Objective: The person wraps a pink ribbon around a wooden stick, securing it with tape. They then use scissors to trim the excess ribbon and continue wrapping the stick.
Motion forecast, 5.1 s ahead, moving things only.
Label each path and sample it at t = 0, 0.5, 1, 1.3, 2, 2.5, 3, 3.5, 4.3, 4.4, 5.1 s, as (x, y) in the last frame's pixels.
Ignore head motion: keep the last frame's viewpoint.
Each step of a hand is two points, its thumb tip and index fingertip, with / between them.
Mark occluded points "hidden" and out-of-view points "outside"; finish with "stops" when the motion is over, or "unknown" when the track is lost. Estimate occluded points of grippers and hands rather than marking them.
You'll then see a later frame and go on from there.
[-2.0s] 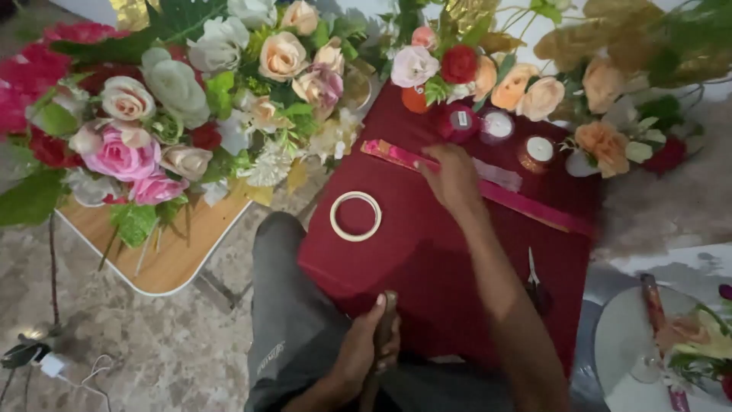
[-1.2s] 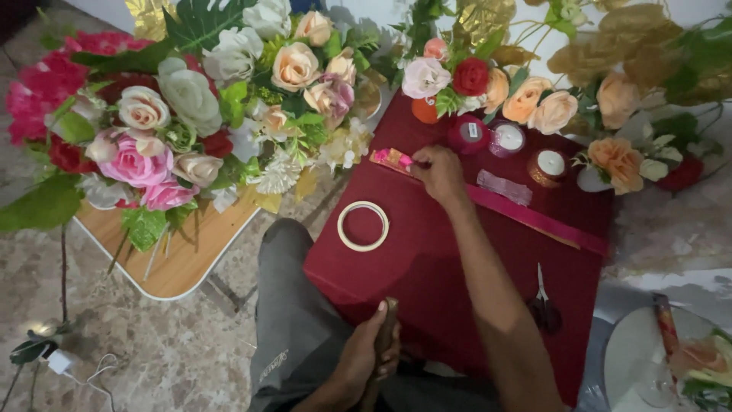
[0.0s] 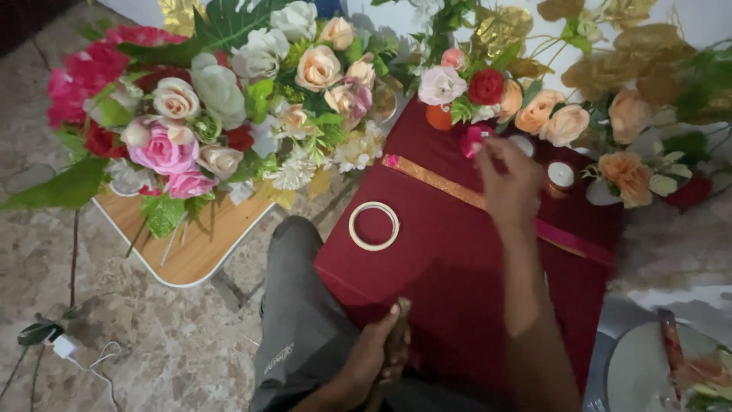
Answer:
wooden stick: (388, 359) (307, 330) (384, 326) (386, 334) (386, 315) (408, 273) (356, 208) (363, 186) (366, 187) (366, 186) (400, 296)
pink satin ribbon strip: (542, 229) (615, 296) (477, 356) (457, 352) (538, 287) (486, 265) (479, 207) (481, 201) (479, 203) (480, 202) (496, 209)
left hand: (395, 303)/(407, 342) (276, 246)/(309, 260) (412, 258)/(420, 296) (432, 278)/(419, 308) (416, 234)/(436, 263) (456, 232)/(450, 236) (396, 167)/(394, 168) (407, 164)/(395, 155) (403, 162)/(392, 153) (409, 159)/(393, 153) (394, 217)/(410, 250)
right hand: (478, 148)/(479, 143) (678, 222)/(695, 217) (483, 338)/(477, 332) (451, 316)/(445, 316) (535, 245)/(534, 240) (471, 235)/(465, 221) (567, 248)/(579, 273) (567, 239)/(569, 246) (562, 241)/(573, 244) (559, 238)/(575, 242) (443, 340)/(436, 330)

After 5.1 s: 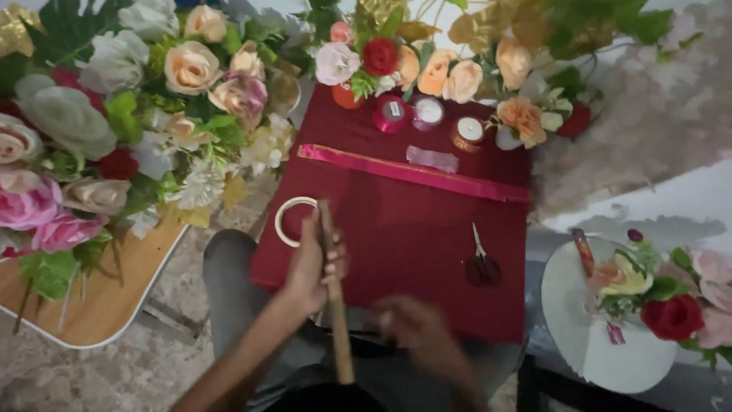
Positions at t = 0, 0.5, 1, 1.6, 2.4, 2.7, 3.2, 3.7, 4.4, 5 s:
wooden stick: (334, 288) (353, 316) (366, 323) (376, 304) (370, 277) (371, 279) (368, 284) (365, 281) (366, 280) (372, 284)
pink satin ribbon strip: (414, 175) (414, 175) (414, 175) (414, 175) (414, 175) (414, 175) (423, 181) (421, 179) (432, 181) (476, 200)
left hand: (310, 211)/(334, 240) (335, 233)/(351, 274) (356, 233)/(369, 264) (387, 236)/(390, 267) (376, 222)/(384, 242) (380, 223)/(386, 242) (368, 224)/(385, 244) (364, 220)/(382, 241) (367, 220)/(383, 242) (375, 223)/(392, 242)
right hand: (383, 318)/(377, 310) (357, 381)/(359, 365) (365, 392)/(365, 377) (393, 393)/(387, 376) (473, 350)/(464, 343) (480, 338)/(477, 327) (351, 169)/(353, 159) (327, 162)/(329, 154) (338, 149)/(337, 146) (466, 135)/(468, 126)

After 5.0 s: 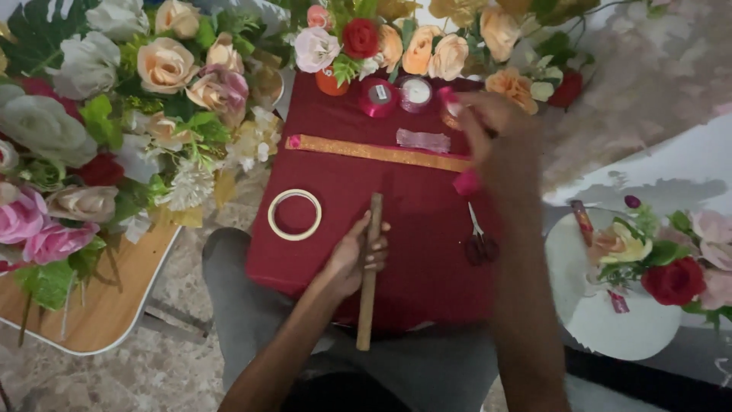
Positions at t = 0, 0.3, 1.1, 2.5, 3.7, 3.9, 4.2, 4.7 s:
wooden stick: (369, 271) (371, 275) (367, 289) (368, 302) (390, 294) (393, 291) (405, 283) (434, 292)
pink satin ribbon strip: (468, 179) (535, 181) (430, 317) (411, 278) (424, 284) (416, 285) (417, 289) (439, 306)
left hand: (369, 210)/(387, 228) (372, 212)/(384, 233) (376, 228)/(394, 248) (397, 250)/(413, 260) (422, 247)/(432, 259) (431, 255)/(427, 258) (432, 265)/(428, 277) (461, 280)/(458, 280)
right hand: (449, 112)/(451, 102) (528, 117)/(530, 104) (425, 286)/(418, 283) (409, 246)/(407, 244) (429, 248)/(428, 249) (427, 252)/(427, 250) (440, 261)/(440, 262) (467, 277)/(470, 280)

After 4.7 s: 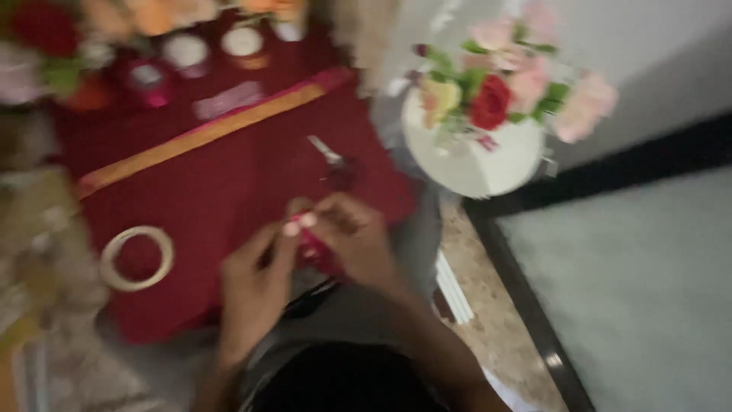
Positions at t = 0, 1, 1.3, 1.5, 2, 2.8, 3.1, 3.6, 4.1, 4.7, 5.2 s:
wooden stick: (274, 257) (251, 276) (252, 274) (254, 275) (256, 261) (198, 275) (197, 275) (200, 277) (203, 279) (197, 287) (150, 328)
pink satin ribbon strip: (320, 254) (307, 263) (310, 261) (312, 262) (313, 250) (283, 251) (283, 253) (286, 254) (284, 254) (267, 259) (231, 301)
left hand: (290, 231)/(299, 229) (272, 227)/(293, 229) (276, 228)/(294, 228) (283, 222)/(304, 223) (281, 218)/(290, 221) (222, 231)/(221, 289) (224, 233)/(229, 281) (228, 233)/(234, 282) (231, 233)/(232, 285) (239, 231)/(246, 223) (208, 260)/(223, 283)
right hand: (307, 220)/(314, 221) (286, 217)/(291, 226) (287, 218)/(293, 227) (292, 217)/(298, 226) (306, 210)/(306, 207) (496, 202)/(490, 205) (490, 197)/(486, 204) (492, 196)/(487, 206) (489, 199)/(487, 202) (487, 195)/(484, 200) (433, 212)/(430, 213)

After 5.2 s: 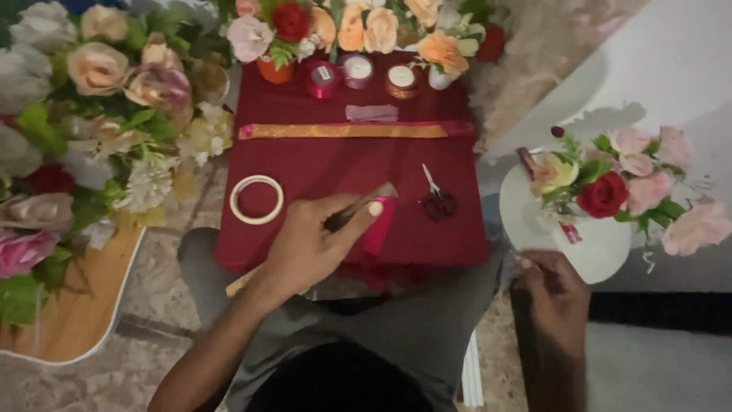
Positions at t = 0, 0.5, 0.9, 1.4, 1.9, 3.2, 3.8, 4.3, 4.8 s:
wooden stick: (311, 238) (283, 251) (279, 252) (280, 253) (279, 255) (289, 252) (309, 247) (321, 251) (323, 250)
pink satin ribbon strip: (372, 246) (341, 258) (334, 262) (334, 264) (336, 264) (345, 261) (353, 230) (368, 233) (378, 233)
small piece of tape: (516, 260) (372, 207) (367, 208) (364, 207) (366, 205) (371, 201) (346, 168) hidden hidden
left hand: (377, 207)/(367, 232) (357, 214)/(338, 247) (352, 211)/(346, 248) (352, 216)/(340, 256) (353, 214)/(341, 256) (356, 216)/(343, 248) (343, 186)/(349, 226) (332, 168)/(348, 224) (329, 163)/(341, 219)
right hand: (523, 261)/(519, 261) (381, 204)/(381, 210) (370, 206)/(371, 208) (371, 210)/(371, 210) (374, 217)/(369, 209) (370, 211)/(371, 201) (357, 204)/(361, 201) (348, 199)/(358, 212) (354, 194)/(360, 210)

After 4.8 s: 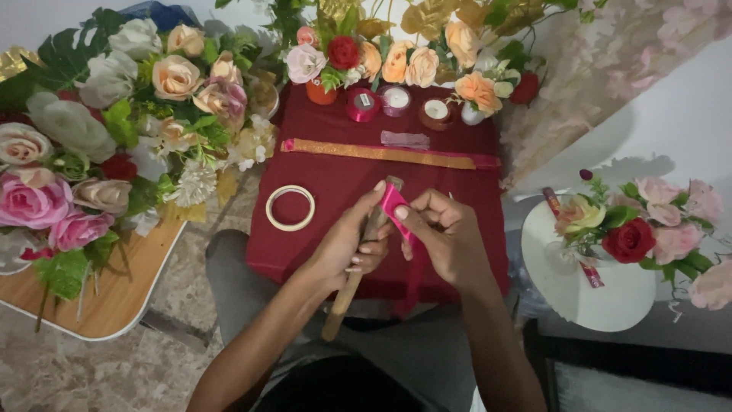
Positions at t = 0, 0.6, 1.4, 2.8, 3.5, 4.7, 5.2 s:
wooden stick: (361, 259) (365, 267) (361, 249) (367, 248) (374, 241) (366, 234) (366, 236)
left hand: (377, 180)/(380, 233) (381, 188)/(378, 241) (379, 186)/(376, 235) (370, 181)/(371, 232) (385, 189)/(393, 242) (362, 171)/(368, 223) (362, 176)/(365, 225)
right hand: (398, 210)/(401, 225) (396, 219)/(394, 205) (392, 208)/(387, 209) (396, 203)/(394, 214) (399, 201)/(391, 203) (393, 200)/(391, 215) (391, 201)/(388, 214)

